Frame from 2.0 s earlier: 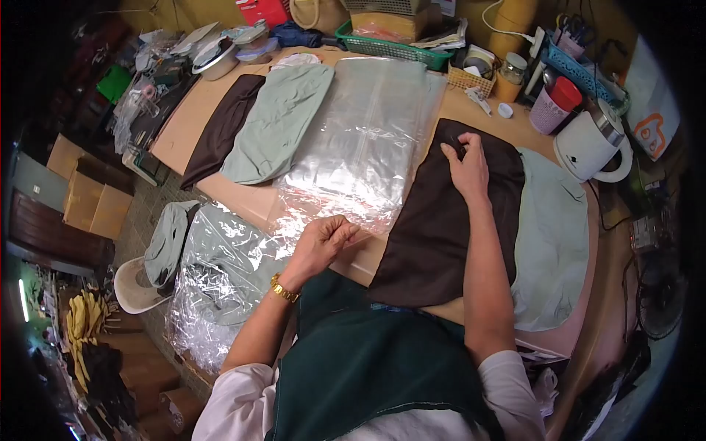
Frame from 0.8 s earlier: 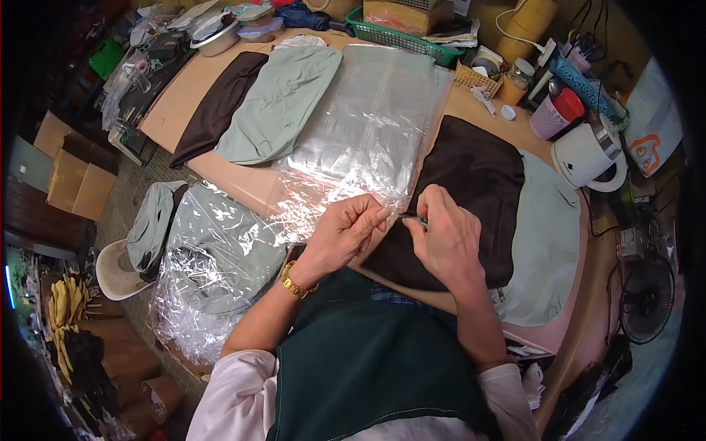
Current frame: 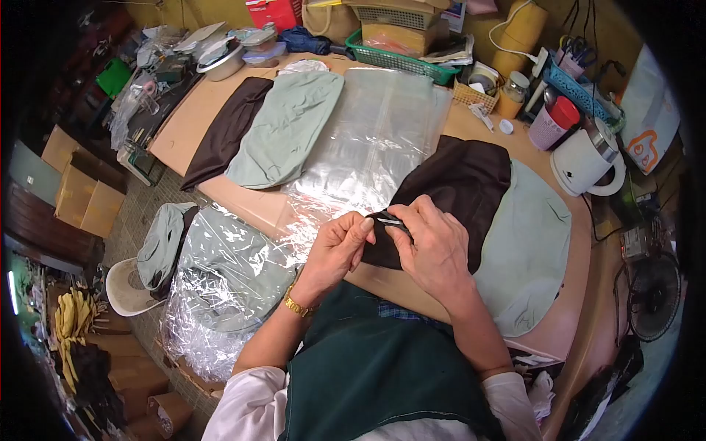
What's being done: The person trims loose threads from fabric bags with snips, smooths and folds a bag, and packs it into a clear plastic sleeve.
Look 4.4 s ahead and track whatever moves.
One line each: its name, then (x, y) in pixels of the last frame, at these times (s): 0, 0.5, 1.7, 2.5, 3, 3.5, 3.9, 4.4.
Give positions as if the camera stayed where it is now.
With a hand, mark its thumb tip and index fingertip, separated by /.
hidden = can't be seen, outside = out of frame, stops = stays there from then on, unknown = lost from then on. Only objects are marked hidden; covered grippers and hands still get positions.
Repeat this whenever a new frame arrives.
pale green fabric bag with brown lining: (485, 215) (484, 216) (496, 230) (496, 230) (496, 224) (499, 223) (499, 229) (505, 242)
small black thread snips: (388, 220) (402, 218) (408, 246) (399, 247) (394, 248) (417, 248) (427, 256) (442, 266)
left hand: (365, 218)/(369, 242) (370, 234)/(367, 256) (382, 244)/(380, 256) (404, 263)/(387, 244) (386, 272)/(379, 278) (390, 265)/(391, 250) (376, 252)/(388, 252) (403, 282)/(403, 262)
right hand: (395, 232)/(394, 210) (392, 217)/(396, 190) (408, 255)/(416, 244) (425, 202)/(442, 188) (396, 249)/(394, 239) (397, 247)/(407, 249) (407, 254)/(414, 250) (414, 258)/(422, 264)

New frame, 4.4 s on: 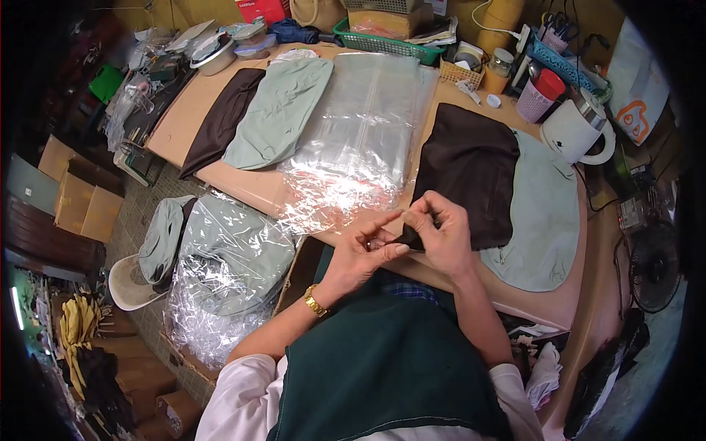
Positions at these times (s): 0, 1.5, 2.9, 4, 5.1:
small black thread snips: (434, 220) (423, 193) (421, 193) (455, 231) (398, 242)
left hand: (397, 240)/(397, 222) (388, 239)/(382, 220) (369, 213)/(383, 218) (344, 216)/(350, 224) (356, 220)/(365, 232)
right hand: (405, 213)/(414, 220) (415, 199)/(416, 185) (404, 201)/(413, 194) (436, 243)/(451, 215) (402, 253)/(411, 238)

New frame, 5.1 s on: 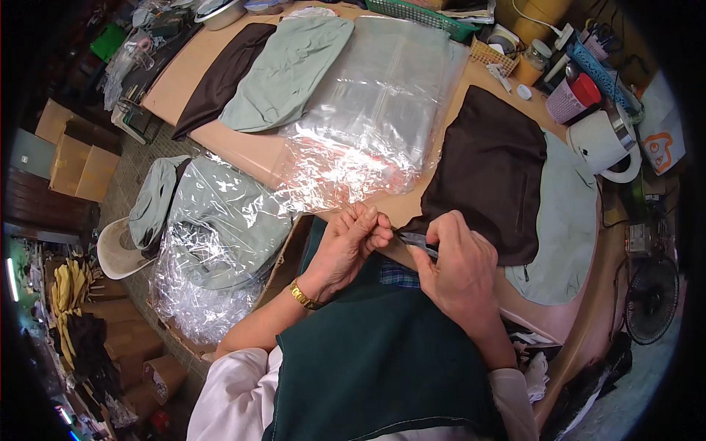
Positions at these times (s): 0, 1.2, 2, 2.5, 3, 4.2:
pale green fabric bag with brown lining: (514, 193) (519, 195) (530, 187) (534, 186) (536, 190) (536, 194)
small black thread snips: (416, 239) (465, 181) (468, 190) (468, 196) (464, 196) (504, 177)
left hand: (368, 206)/(377, 221) (377, 218)/(373, 214) (361, 227)/(353, 228) (418, 193)/(422, 193) (408, 189)/(418, 202) (428, 229)/(429, 217)
right hand: (418, 252)/(433, 238) (462, 181)/(471, 179) (447, 183)/(455, 190) (447, 187)/(457, 196) (442, 186)/(448, 186) (466, 166)/(470, 186)

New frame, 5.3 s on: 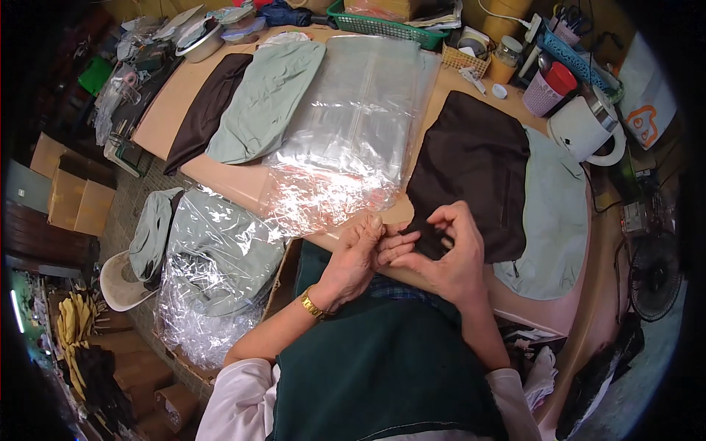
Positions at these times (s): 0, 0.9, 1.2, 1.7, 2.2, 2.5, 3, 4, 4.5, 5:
pale green fabric bag with brown lining: (503, 193) (506, 193) (502, 193) (497, 196) (500, 197) (501, 197) (505, 205) (486, 224) (466, 227) (468, 230)
small black thread snips: (443, 235) (444, 249) (440, 244) (433, 234) (426, 234) (431, 239) hidden hidden (518, 134) (509, 146)
left hand: (372, 216)/(388, 230) (420, 243)/(432, 213) (401, 238)/(404, 236) (391, 227)/(399, 225) (393, 230)/(399, 227) (395, 232)/(399, 229) (372, 222)/(378, 213) (351, 217)/(362, 186) (426, 121)/(407, 98) (359, 94)/(355, 126)
right hand: (404, 243)/(433, 224) (422, 244)/(426, 240) (455, 210)/(453, 222) (416, 236)/(421, 223) (410, 237)/(418, 227) (412, 237)/(417, 231) (444, 233)/(444, 219) (520, 253)/(524, 231) (515, 133)/(516, 133) (507, 147)/(509, 147)

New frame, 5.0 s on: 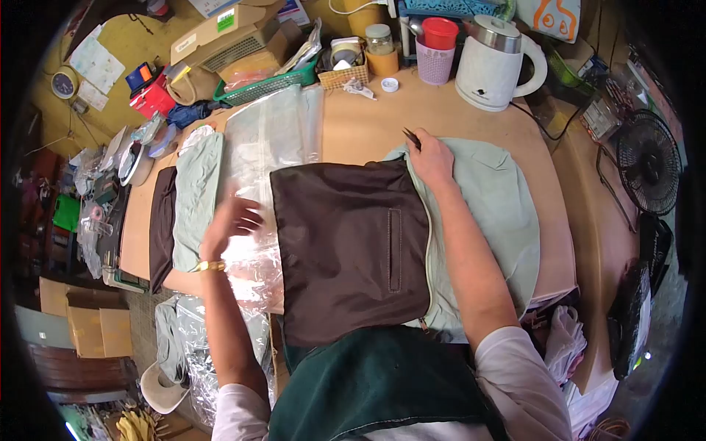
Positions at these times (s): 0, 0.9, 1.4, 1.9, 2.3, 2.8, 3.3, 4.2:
pale green fabric bag with brown lining: (408, 243) (385, 239) (402, 230) (417, 227) (413, 220) (381, 226) (242, 141) (320, 207)
small black thread snips: (413, 139) (353, 129) (427, 80) (470, 83) (424, 104) (395, 74) outside (411, 100)
left hand: (238, 185)/(253, 209) (314, 178)/(297, 139) (296, 196)/(282, 185) (201, 276)/(187, 273) (290, 276)/(274, 273) (226, 308)/(232, 309) (168, 387)/(149, 359) (382, 313)/(399, 272)
right hand: (410, 142)/(414, 138) (313, 155)/(308, 141) (394, 77)/(396, 76) (444, 82)/(445, 82) (417, 92)/(413, 96) (364, 86)/(361, 68) outside (385, 283)/(384, 257)

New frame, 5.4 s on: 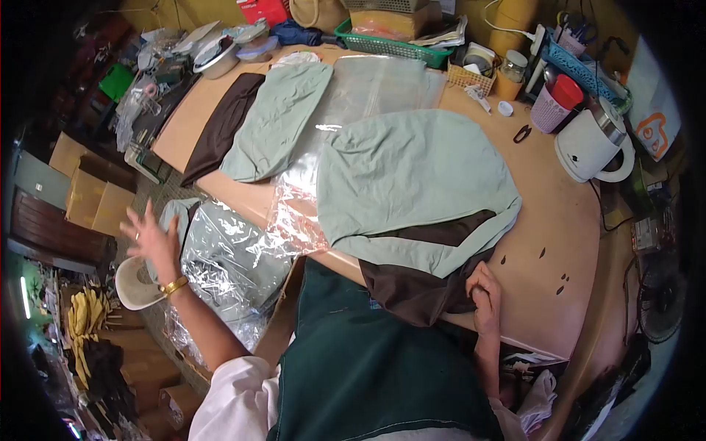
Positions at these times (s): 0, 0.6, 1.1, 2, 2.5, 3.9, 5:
pale green fabric bag with brown lining: (414, 204) (429, 187) (521, 85) (474, 127) (480, 139) (405, 189) (428, 197)
left hand: (171, 219)/(148, 199) (415, 215)/(415, 203) (452, 96)/(462, 89) (488, 306)/(513, 297) (424, 162)/(420, 119) (372, 250)/(360, 202) (410, 267)/(421, 238)
right hand: (468, 292)/(472, 292) (478, 270)/(468, 247) (613, 49)/(588, 7) (455, 180)/(467, 141) (450, 153)/(454, 116) (466, 262)/(478, 211) (400, 281)/(413, 241)

